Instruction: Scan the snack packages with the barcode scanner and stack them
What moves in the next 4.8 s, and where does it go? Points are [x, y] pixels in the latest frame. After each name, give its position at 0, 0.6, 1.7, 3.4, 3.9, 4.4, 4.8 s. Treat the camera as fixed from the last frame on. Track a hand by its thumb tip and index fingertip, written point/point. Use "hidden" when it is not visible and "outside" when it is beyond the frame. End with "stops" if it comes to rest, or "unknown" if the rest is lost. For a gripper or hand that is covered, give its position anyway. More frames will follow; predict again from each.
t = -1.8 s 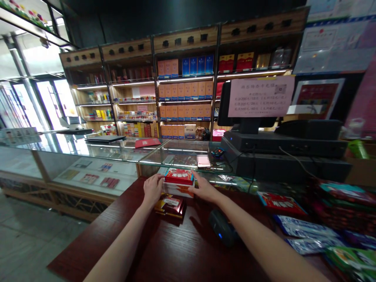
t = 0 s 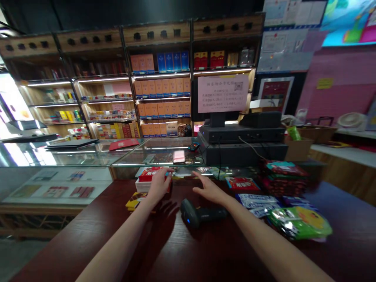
red snack box with teal ends: [243, 184] [243, 184] [236, 184] [225, 186] [223, 186] [218, 182] [202, 178]
left hand: [169, 175]/[174, 172] [208, 180]/[211, 178] [230, 186]/[229, 178] [213, 191]/[215, 182] [212, 192]/[214, 183] unknown
right hand: [195, 189]/[192, 172] [231, 190]/[227, 175] [245, 190]/[242, 178] [240, 194]/[236, 182] [238, 192]/[236, 180] [232, 189]/[231, 175] [219, 181]/[220, 177]

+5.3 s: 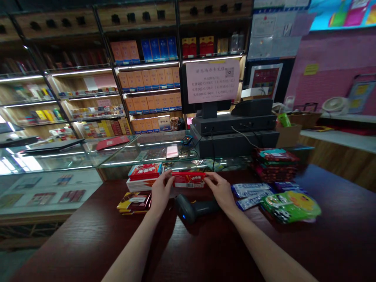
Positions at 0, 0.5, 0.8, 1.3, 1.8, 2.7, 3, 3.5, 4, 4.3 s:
red snack box with teal ends: [188, 179] [187, 180] [186, 179] [174, 173] [169, 173] stops
black barcode scanner: [194, 209] [194, 209] [194, 209] [194, 209] [194, 208] [195, 200] [195, 199] [196, 202] [196, 204] [198, 201]
left hand: [173, 177]/[172, 171] [175, 188]/[176, 168] [174, 187]/[174, 169] [166, 184]/[165, 166] [161, 183]/[160, 166] stops
right hand: [206, 178]/[204, 175] [205, 178]/[204, 176] [205, 179]/[204, 172] [202, 210]/[196, 187] [204, 218]/[190, 196] [202, 208]/[194, 181] [204, 208]/[195, 181] [206, 209]/[194, 184] [205, 211]/[194, 186] [208, 208]/[197, 183]

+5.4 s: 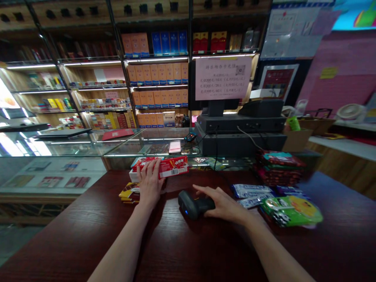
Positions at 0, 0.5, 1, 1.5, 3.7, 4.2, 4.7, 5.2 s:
red snack box with teal ends: [170, 166] [174, 167] [186, 173] [186, 174] [140, 162] stops
left hand: [162, 176]/[160, 159] [165, 176]/[164, 159] [173, 180]/[175, 163] [172, 180]/[175, 162] [129, 173]/[131, 164] unknown
right hand: [206, 215]/[193, 186] [204, 198]/[200, 178] [206, 183]/[206, 167] [204, 182]/[205, 167] [161, 175]/[158, 159] [163, 179]/[158, 162] [163, 179]/[158, 162] [166, 177]/[159, 162]

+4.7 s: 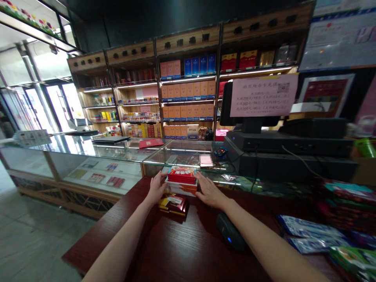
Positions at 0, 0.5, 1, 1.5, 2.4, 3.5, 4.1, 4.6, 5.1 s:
stack of yellow and maroon snack packets: [174, 205] [174, 205] [174, 205] [174, 203] [174, 204] [175, 205] [177, 185] [179, 167] [180, 167]
left hand: [165, 183]/[167, 174] [164, 184]/[167, 174] [163, 185]/[164, 177] [162, 196]/[162, 190] [162, 196]/[160, 194] [165, 200]/[161, 196] [169, 192]/[163, 177] [169, 174]/[167, 160] [170, 174]/[169, 162]
right hand: [198, 193]/[193, 174] [202, 191]/[194, 175] [196, 197]/[188, 182] [185, 216]/[184, 193] [181, 221]/[182, 191] [184, 220]/[182, 191] [186, 199]/[185, 173] [187, 177]/[187, 158] [189, 176]/[187, 159]

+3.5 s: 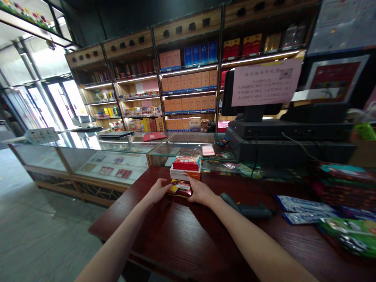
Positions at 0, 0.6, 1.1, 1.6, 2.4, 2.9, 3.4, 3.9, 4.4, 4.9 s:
stack of yellow and maroon snack packets: [180, 189] [182, 171] [183, 155] stops
left hand: [171, 185]/[167, 182] [174, 176]/[169, 165] [173, 162]/[172, 150] [175, 162]/[173, 152] [173, 163]/[173, 151] [176, 163]/[181, 150] [199, 173]/[205, 161] [233, 181]/[242, 174] [268, 189]/[275, 184] [285, 198]/[287, 193]
right hand: [189, 201]/[186, 177] [190, 182]/[188, 160] [191, 165]/[190, 147] [192, 163]/[190, 148] [191, 164]/[190, 145] [196, 165]/[193, 148] [222, 176]/[217, 159] [262, 189]/[255, 172] [298, 196]/[287, 184] [311, 203]/[295, 192]

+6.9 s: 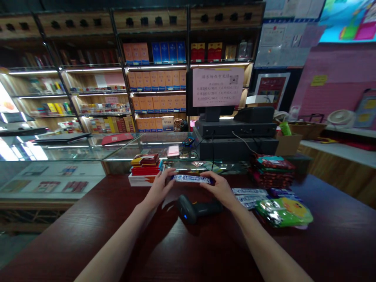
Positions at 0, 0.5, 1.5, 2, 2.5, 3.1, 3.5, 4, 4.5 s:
black barcode scanner: [196, 210] [196, 210] [196, 210] [196, 210] [192, 209] [194, 199] [193, 202] [192, 211] [191, 212]
blue and white snack stick pack: [192, 179] [180, 180] [179, 184] [172, 180] [167, 177] stops
left hand: [174, 180]/[177, 171] [164, 179]/[164, 175] [173, 187]/[176, 177] [164, 184]/[166, 175] [159, 182]/[161, 174] stops
right hand: [202, 183]/[200, 176] [191, 178]/[191, 179] [188, 181]/[188, 178] [198, 190]/[195, 184] [201, 219]/[192, 200] [201, 210]/[195, 195] [201, 213]/[195, 199] [201, 220]/[192, 201] [199, 210]/[192, 195]

